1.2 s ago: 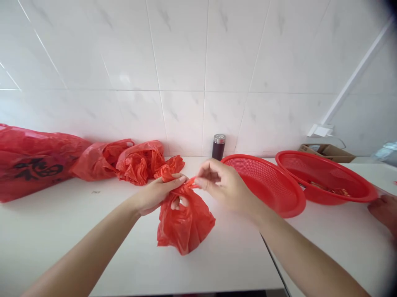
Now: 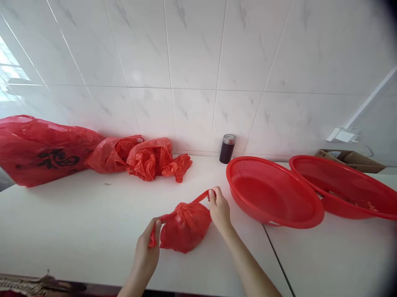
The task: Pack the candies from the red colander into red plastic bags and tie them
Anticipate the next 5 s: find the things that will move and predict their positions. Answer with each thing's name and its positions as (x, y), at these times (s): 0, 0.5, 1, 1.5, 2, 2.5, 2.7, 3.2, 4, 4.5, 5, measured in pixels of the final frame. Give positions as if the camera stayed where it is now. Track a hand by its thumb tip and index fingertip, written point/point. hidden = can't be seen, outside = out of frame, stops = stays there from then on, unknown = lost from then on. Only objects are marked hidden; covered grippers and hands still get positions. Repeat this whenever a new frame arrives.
small red plastic bag: (185, 226) (191, 216) (192, 207) (191, 209) (192, 213) (189, 209) (148, 214) (89, 216) (49, 201) stops
small red plastic bag: (180, 167) (180, 167) (180, 167) (180, 167) (180, 167) (180, 167) (180, 167) (180, 167) (180, 167) (180, 167) (199, 185)
left hand: (161, 220)/(168, 221) (174, 207)/(178, 206) (175, 199)/(180, 197) (172, 203)/(177, 202) (169, 207)/(171, 211) (182, 202)/(186, 202) (136, 205)/(145, 204) (89, 198)/(88, 203) (161, 180)/(165, 171) (169, 175)/(168, 170) (175, 180)/(175, 171)
right hand: (212, 190)/(209, 196) (209, 191)/(207, 193) (208, 187)/(208, 189) (209, 189)/(208, 189) (219, 188)/(217, 185) (214, 186)/(216, 184) (210, 187)/(212, 188) (207, 189)/(208, 191) (206, 189)/(207, 193) (186, 190)/(186, 184) (211, 187)/(209, 185)

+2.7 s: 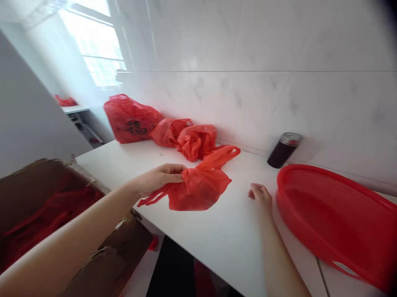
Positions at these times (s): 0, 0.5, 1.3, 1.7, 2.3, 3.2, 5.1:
small red plastic bag: (197, 186) (151, 172) (132, 153) stops
small red plastic bag: (221, 154) (221, 154) (221, 154) (221, 154) (240, 178) (221, 218) hidden
crumpled red plastic bag: (209, 155) (209, 155) (208, 155) (207, 155) (213, 153) (208, 163) (208, 163)
left hand: (186, 175)/(192, 177) (152, 159)/(150, 162) (202, 162)/(207, 155) (209, 160)/(209, 155) (215, 166)/(217, 157) unknown
right hand: (251, 184)/(252, 187) (246, 186)/(247, 188) (245, 185)/(244, 189) (223, 178)/(224, 173) (257, 184)/(254, 181) (235, 220)/(237, 203) outside

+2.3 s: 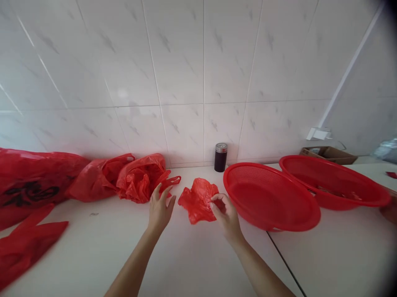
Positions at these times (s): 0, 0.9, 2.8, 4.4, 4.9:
red plastic colander: (333, 181) (333, 181) (331, 180) (266, 209) (266, 209)
small red plastic bag: (198, 200) (193, 259) hidden hidden hidden
crumpled red plastic bag: (166, 186) (164, 199) stops
red wrapped candies: hidden hidden (350, 194) (288, 208) (282, 207)
gold and red wrapped candies: hidden hidden (329, 190) (261, 209) (261, 209)
right hand: (211, 202)/(209, 200) (206, 253)/(201, 232) (335, 196)/(346, 194) (309, 261)/(299, 238) (280, 238)/(260, 200)

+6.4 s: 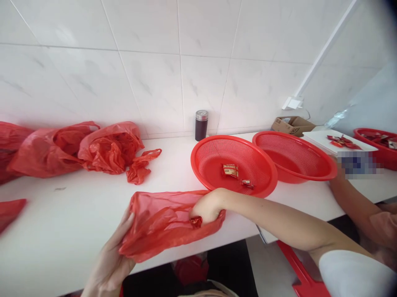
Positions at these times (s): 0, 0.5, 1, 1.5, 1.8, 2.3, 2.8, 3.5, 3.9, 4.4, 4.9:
small red plastic bag: (171, 223) (183, 221) (180, 223) (173, 227) (173, 227) (176, 228) (150, 232) (157, 213) (160, 225) (155, 215) (158, 210)
red wrapped candies: (196, 221) (188, 215) (188, 213) (184, 216) (181, 219) (184, 219) (178, 221) hidden hidden hidden hidden
small dark red wrapped candy: (247, 184) (247, 184) (241, 178) (176, 214) hidden hidden hidden hidden hidden hidden hidden
gold and red wrapped candies: (230, 171) (230, 171) (230, 171) (230, 171) (231, 172) (195, 171) (167, 227) hidden hidden hidden hidden
left hand: (136, 221)/(135, 202) (153, 218)/(148, 203) (140, 224)/(139, 210) (147, 225)/(146, 211) (142, 231)/(142, 213) (141, 233)/(144, 218) (87, 233)/(79, 246) (77, 181)/(102, 175) (165, 181)/(162, 186) (153, 169)/(152, 181) (133, 196)/(152, 187)
right hand: (204, 228)/(199, 229) (208, 175)/(201, 170) (250, 184)/(244, 182) (170, 231)/(165, 216) (225, 177)/(221, 165) (201, 185)/(190, 171) unknown

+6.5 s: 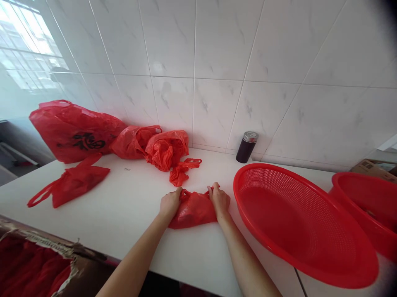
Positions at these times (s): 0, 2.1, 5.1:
red plastic colander: (369, 208) hidden outside
right hand: (210, 188)/(213, 190) (213, 186)/(214, 185) outside

